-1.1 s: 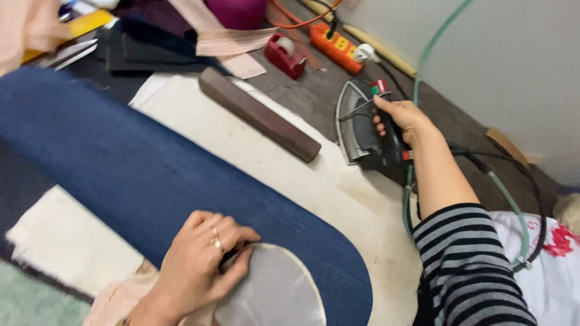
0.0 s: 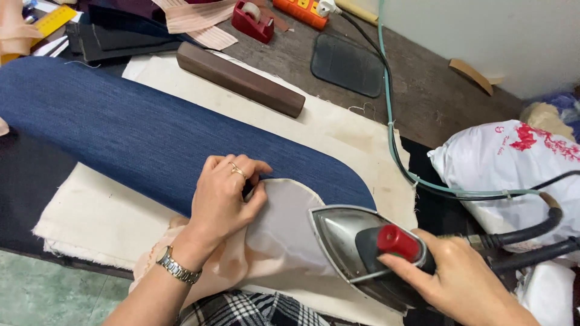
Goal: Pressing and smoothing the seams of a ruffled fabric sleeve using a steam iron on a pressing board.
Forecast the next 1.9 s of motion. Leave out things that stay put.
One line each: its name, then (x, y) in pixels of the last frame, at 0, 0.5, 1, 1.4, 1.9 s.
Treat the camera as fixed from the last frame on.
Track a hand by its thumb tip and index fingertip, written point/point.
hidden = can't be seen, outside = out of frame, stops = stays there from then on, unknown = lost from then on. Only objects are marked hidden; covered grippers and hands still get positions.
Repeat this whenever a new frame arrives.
steam iron with black handle: (376, 255) (372, 191) (358, 85) (344, 72) (345, 70)
sheer peach fabric sleeve: (258, 243) (263, 237) (279, 196) (262, 194) (173, 196)
left hand: (260, 183)/(268, 173) (258, 186)/(267, 173) (256, 183)/(270, 178) (250, 176)/(264, 176) (78, 162)/(77, 160)
right hand: (384, 258)/(395, 255) (377, 161)/(402, 186) (347, 50)/(366, 68) (339, 46)/(353, 56) (352, 104)/(373, 67)

